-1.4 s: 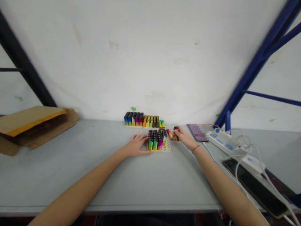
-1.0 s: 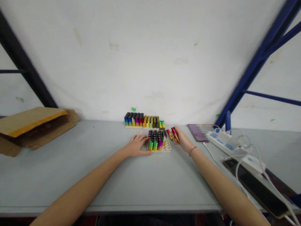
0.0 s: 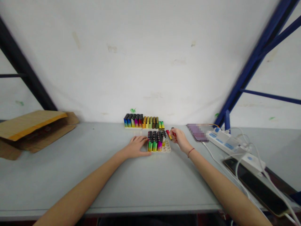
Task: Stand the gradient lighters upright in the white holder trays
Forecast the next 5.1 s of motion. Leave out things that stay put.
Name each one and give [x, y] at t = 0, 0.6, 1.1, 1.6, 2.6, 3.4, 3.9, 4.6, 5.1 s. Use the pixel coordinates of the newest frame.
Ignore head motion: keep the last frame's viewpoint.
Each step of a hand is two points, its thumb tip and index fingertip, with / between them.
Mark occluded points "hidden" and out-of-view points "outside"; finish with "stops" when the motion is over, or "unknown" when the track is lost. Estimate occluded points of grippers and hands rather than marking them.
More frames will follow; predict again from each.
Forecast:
red-yellow gradient lighter: [174, 134] [175, 134] [177, 133] [174, 133] [164, 142] stops
red-yellow gradient lighter: [169, 134] [169, 134] [169, 134] [169, 134] [170, 135] [174, 135] [179, 135] [179, 135] [176, 140]
right hand: [172, 131]/[174, 136] [172, 132]/[174, 136] [175, 128]/[175, 132] [169, 134]/[166, 133] [169, 137]/[169, 136] [174, 131]/[173, 139] [180, 130]/[178, 136] [180, 132]/[179, 137] [172, 132]/[174, 139]

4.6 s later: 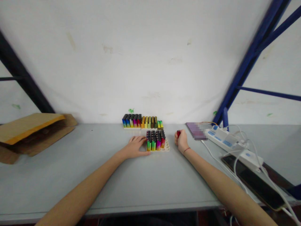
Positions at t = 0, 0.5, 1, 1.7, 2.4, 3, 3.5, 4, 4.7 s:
red-yellow gradient lighter: [178, 134] [175, 139] [165, 143] stops
green-yellow gradient lighter: hidden hidden hidden hidden [176, 130] [174, 132] [177, 133] [181, 134] [180, 130]
green-yellow gradient lighter: hidden hidden hidden [159, 124] [164, 129] [168, 135] stops
right hand: [179, 131]/[178, 136] [170, 132]/[173, 138] [167, 142]/[164, 140] [158, 128]/[158, 123] [160, 132]/[158, 126] [174, 132]/[172, 132] [172, 132]/[174, 133] [182, 128]/[178, 134] [175, 127]/[177, 134]

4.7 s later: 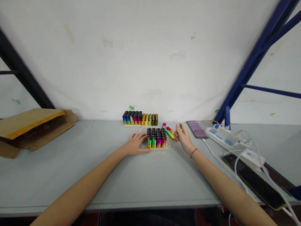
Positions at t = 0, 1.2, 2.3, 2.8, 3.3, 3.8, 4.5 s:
green-yellow gradient lighter: [181, 128] [181, 131] [169, 136] [169, 133] [169, 135] [168, 141] [168, 142]
right hand: [176, 125]/[177, 132] [176, 129]/[180, 137] [171, 131]/[167, 128] [170, 130]/[169, 129] [170, 131]/[170, 131] [168, 136]/[169, 136] [168, 136]/[169, 137]

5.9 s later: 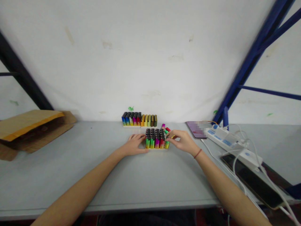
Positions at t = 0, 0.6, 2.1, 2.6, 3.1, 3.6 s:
green-yellow gradient lighter: [167, 132] [169, 135] [183, 130] [182, 131] [182, 131] [173, 129]
right hand: [167, 140]/[168, 141] [171, 134]/[170, 132] [178, 128]/[181, 136] [178, 129]/[181, 136] [177, 129]/[181, 137] [174, 128]/[173, 135]

